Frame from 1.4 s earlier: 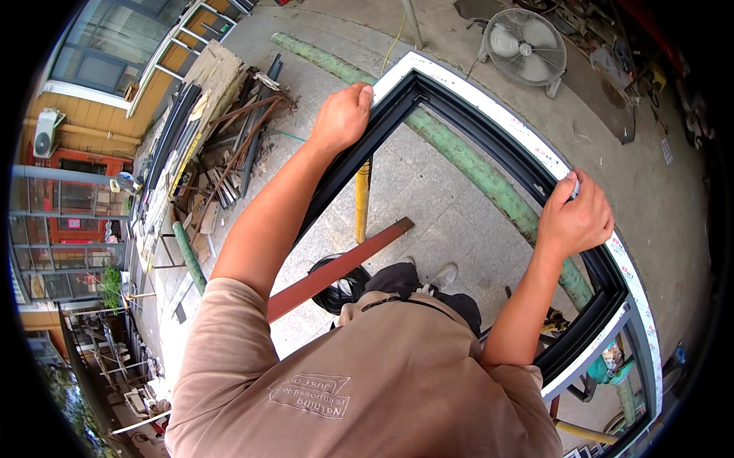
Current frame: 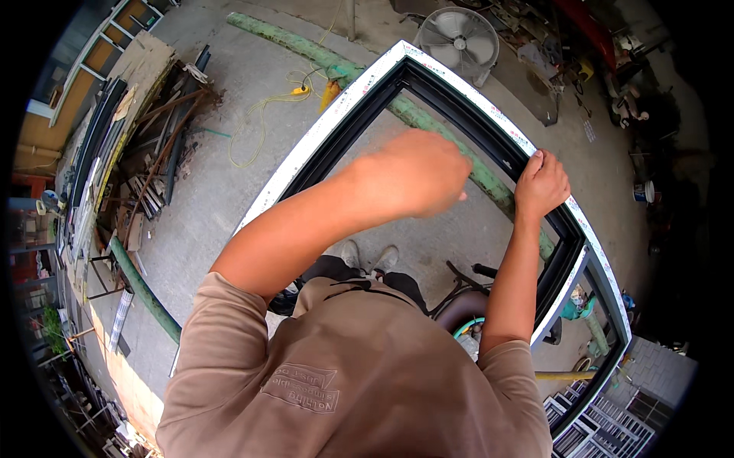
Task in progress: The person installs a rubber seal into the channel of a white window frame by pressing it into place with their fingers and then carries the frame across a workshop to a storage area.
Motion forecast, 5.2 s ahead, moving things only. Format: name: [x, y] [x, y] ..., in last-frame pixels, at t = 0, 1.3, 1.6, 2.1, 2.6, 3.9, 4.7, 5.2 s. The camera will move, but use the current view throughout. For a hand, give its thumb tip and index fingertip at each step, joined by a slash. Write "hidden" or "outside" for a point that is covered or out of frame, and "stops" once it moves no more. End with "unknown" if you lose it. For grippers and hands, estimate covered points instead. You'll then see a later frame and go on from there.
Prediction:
left hand: [459, 198]/[458, 173] [497, 369]/[528, 349] [490, 393]/[504, 379] [480, 352]/[507, 334] [344, 168]/[325, 151] [327, 117]/[314, 113] [332, 115]/[319, 110] [325, 111]/[316, 109]
right hand: [540, 154]/[542, 153] [537, 154]/[541, 155] [538, 156]/[540, 157] [539, 156]/[542, 158] [541, 158]/[544, 157] [405, 205]/[410, 210] [421, 226]/[416, 239] [425, 217]/[419, 227]

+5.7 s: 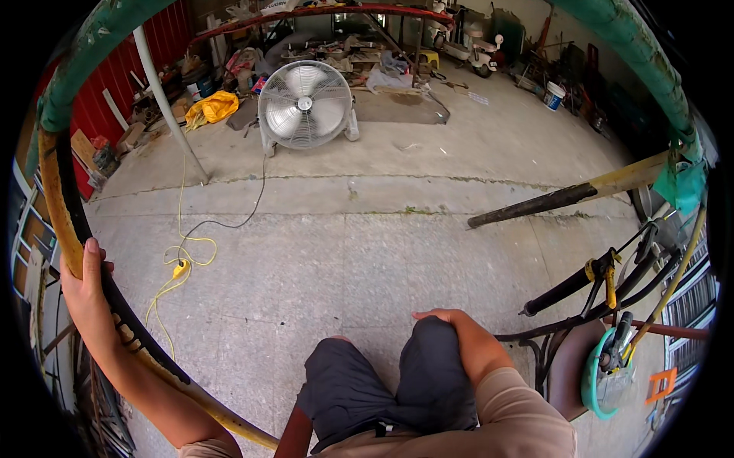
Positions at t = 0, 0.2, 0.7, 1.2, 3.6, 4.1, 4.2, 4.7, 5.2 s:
right hand: [413, 314]/[417, 333] [414, 315]/[416, 335] [416, 313]/[417, 331] [415, 316]/[418, 336] [528, 221]/[541, 206] [539, 231]/[551, 224] [539, 231]/[551, 226] [546, 239]/[556, 235] [512, 240]/[521, 239]

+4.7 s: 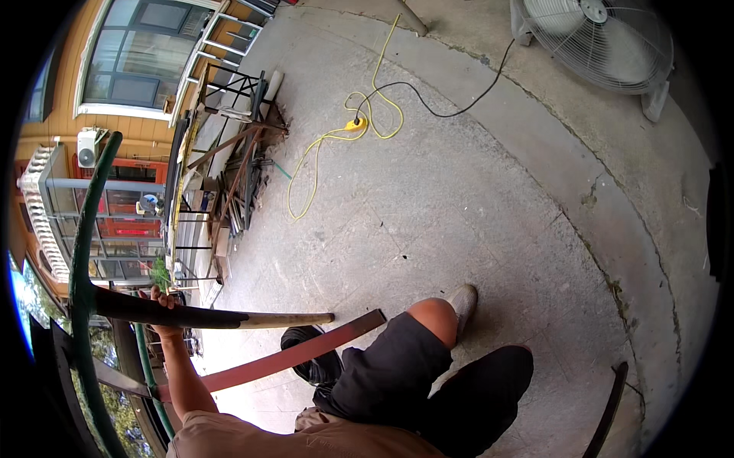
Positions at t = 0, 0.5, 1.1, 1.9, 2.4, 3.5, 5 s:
left hand: [141, 294]/[155, 293] [178, 333]/[190, 329] [428, 320]/[438, 330] [378, 171]/[395, 178] [267, 120]/[276, 122] [235, 61]/[239, 61] [221, 31]/[225, 32]
right hand: outside [581, 439]/[586, 445] [678, 218]/[680, 225] outside outside outside outside

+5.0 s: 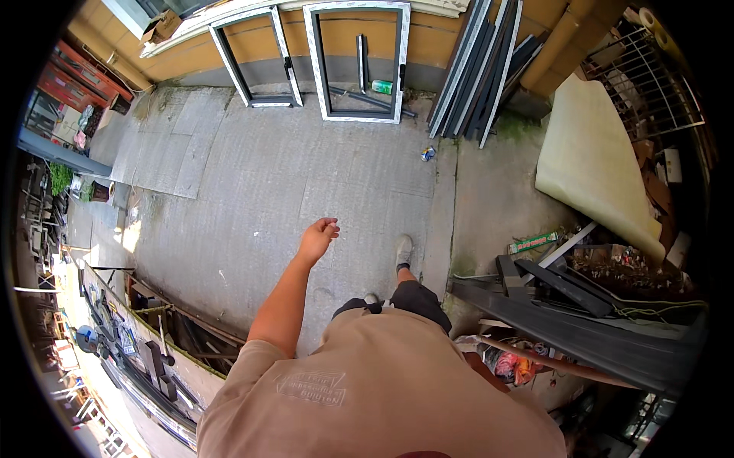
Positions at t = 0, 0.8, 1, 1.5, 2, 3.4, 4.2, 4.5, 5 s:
small dark window sash with white protective film: [359, 64] [359, 64] [359, 64] [359, 64] [365, 58] [336, 83] [269, 168] [273, 246] [273, 335]
left hand: [332, 229]/[334, 226] [290, 173]/[293, 177] [271, 96]/[274, 101] [301, 162]/[302, 169] [283, 155]/[287, 162] [362, 181]/[364, 187] [398, 284]/[398, 282] [420, 311]/[419, 309] [437, 284]/[436, 277]
right hand: [455, 349]/[455, 354] [412, 138]/[416, 143] [424, 142]/[430, 149] [389, 42]/[394, 37] [372, 21]/[375, 10] [331, 48]/[340, 62] [243, 149]/[258, 147] [234, 245]/[248, 221] [245, 371]/[247, 343]

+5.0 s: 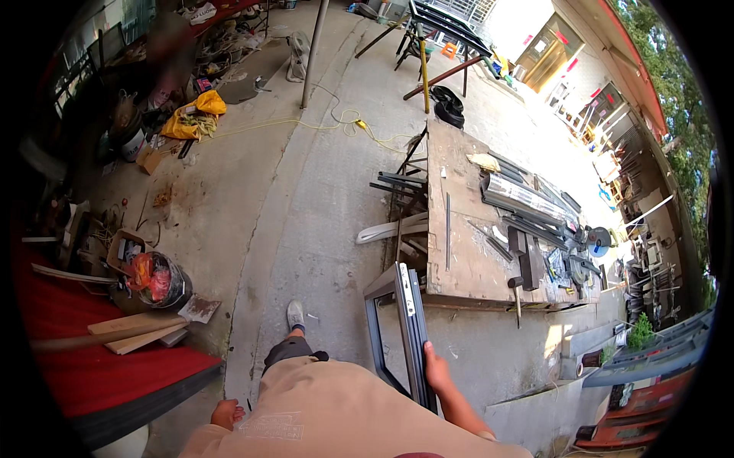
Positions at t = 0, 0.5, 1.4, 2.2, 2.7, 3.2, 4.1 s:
small dark window sash with white protective film: [397, 338] [380, 257] [378, 150] [380, 112] [392, 89] [393, 73] [396, 59]
left hand: [234, 399]/[235, 402] [252, 92]/[282, 94] outside [330, 44]/[337, 53] [302, 85]/[301, 89] [338, 59]/[336, 63] [346, 45]/[344, 48]
right hand: [427, 345]/[423, 363] [419, 247]/[418, 275] [400, 144]/[396, 171] [401, 88]/[394, 106] [406, 67]/[404, 83] [402, 54]/[400, 66] [404, 44]/[402, 53]

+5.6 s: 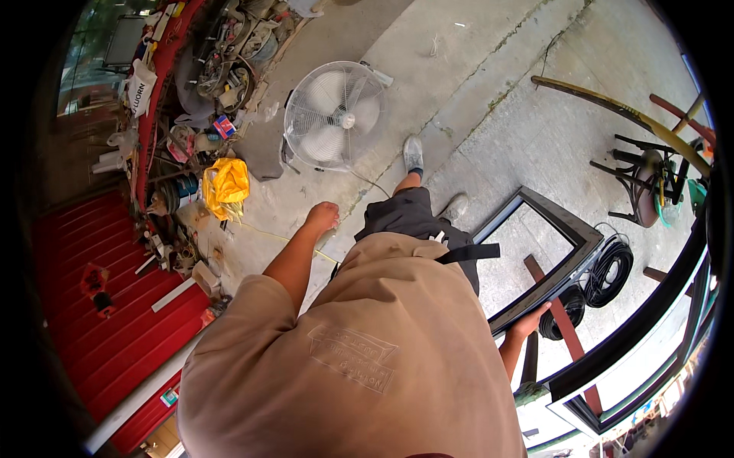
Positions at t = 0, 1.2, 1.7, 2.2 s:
small dark window sash with white protective film: [530, 261] [523, 272] [523, 280] [523, 271]
left hand: [337, 208]/[339, 210] [360, 189]/[362, 188] [403, 155]/[405, 153] [527, 144]/[525, 143]
right hand: [548, 304]/[536, 296] [540, 300]/[520, 302] [539, 296]/[519, 296] [529, 294]/[514, 298]

